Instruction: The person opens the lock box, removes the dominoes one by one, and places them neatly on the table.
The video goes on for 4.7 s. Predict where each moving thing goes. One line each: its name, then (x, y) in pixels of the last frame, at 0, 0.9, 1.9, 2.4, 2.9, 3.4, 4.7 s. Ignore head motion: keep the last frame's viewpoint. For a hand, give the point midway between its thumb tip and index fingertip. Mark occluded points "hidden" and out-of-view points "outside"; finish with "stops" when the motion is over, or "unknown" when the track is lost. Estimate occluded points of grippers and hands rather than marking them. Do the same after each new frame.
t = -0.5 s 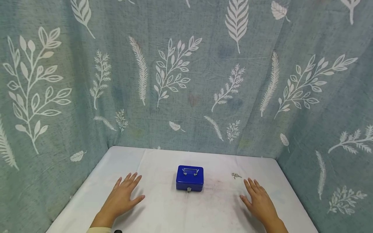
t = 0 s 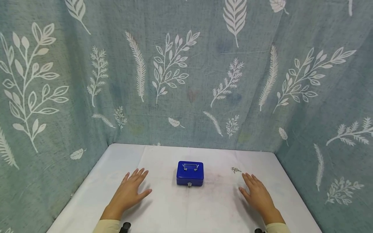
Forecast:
small silver keys on a ring: (235, 170) (235, 170) hidden hidden hidden (238, 175) (233, 182)
left hand: (143, 180) (154, 176) (166, 169) (174, 167) (175, 166) stops
right hand: (234, 181) (233, 178) (225, 166) (226, 171) (231, 174) (232, 174) (226, 182)

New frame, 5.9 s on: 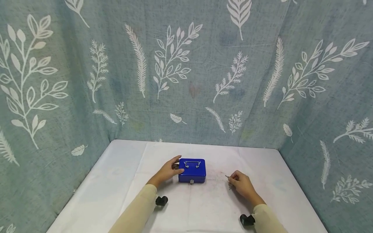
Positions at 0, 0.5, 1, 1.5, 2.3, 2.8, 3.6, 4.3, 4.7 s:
small silver keys on a ring: (228, 177) (220, 180) (214, 185) (209, 184) (204, 191) (200, 189) (197, 187) (195, 185) (193, 183)
right hand: (222, 178) (214, 181) (207, 183) (204, 182) (197, 186) (193, 187) (190, 188) (189, 187) (187, 184)

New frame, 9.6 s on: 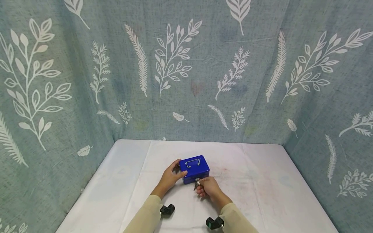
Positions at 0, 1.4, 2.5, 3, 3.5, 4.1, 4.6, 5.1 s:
right hand: (191, 182) (201, 160) (197, 161) (198, 163) (199, 166) (201, 169) stops

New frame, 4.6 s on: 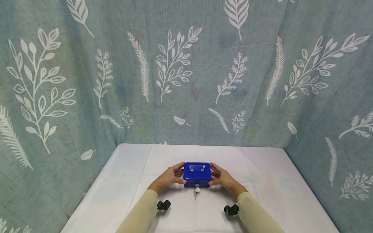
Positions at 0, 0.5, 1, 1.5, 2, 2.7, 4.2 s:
left hand: (179, 171) (178, 168) (178, 163) (178, 160) (177, 158) (179, 163) (176, 166)
right hand: (202, 172) (202, 171) (202, 166) (203, 163) (202, 161) (202, 163) (202, 166)

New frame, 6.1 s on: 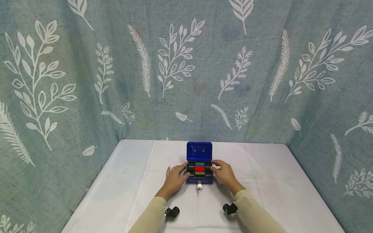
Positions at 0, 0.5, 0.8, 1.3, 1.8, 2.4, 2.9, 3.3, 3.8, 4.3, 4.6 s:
right hand: (204, 164) (199, 165) (195, 168) (193, 165) (191, 165) (191, 166) stops

